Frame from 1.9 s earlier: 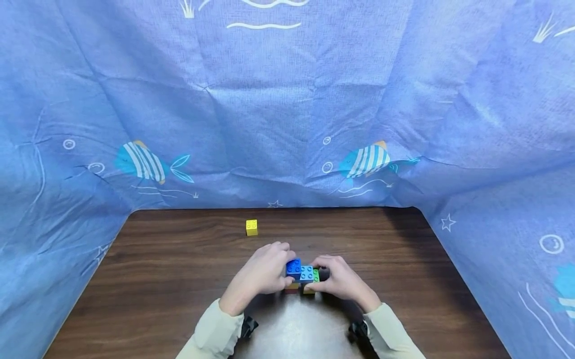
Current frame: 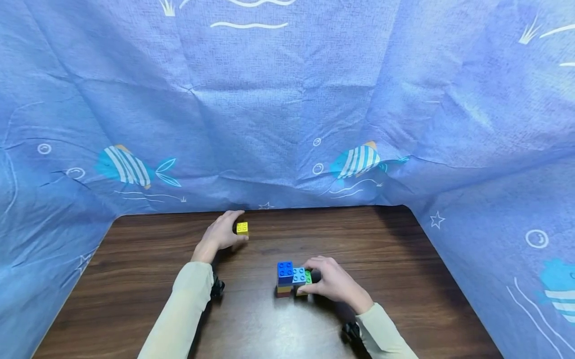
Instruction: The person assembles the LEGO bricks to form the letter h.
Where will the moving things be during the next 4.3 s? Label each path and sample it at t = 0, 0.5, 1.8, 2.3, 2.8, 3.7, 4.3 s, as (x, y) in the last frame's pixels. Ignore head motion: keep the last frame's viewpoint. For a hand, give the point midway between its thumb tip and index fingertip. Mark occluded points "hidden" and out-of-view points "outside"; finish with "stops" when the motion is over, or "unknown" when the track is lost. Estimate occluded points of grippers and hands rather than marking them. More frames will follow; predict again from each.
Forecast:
yellow square LEGO brick: (242, 229) (242, 229) (285, 254) (287, 263) (286, 263) (285, 263) (274, 247)
multicolored LEGO brick assembly: (293, 279) (293, 279) (293, 279) (293, 279) (293, 279) (293, 280) (282, 286)
left hand: (245, 224) (245, 230) (291, 256) (291, 266) (290, 269) (287, 279) (272, 269)

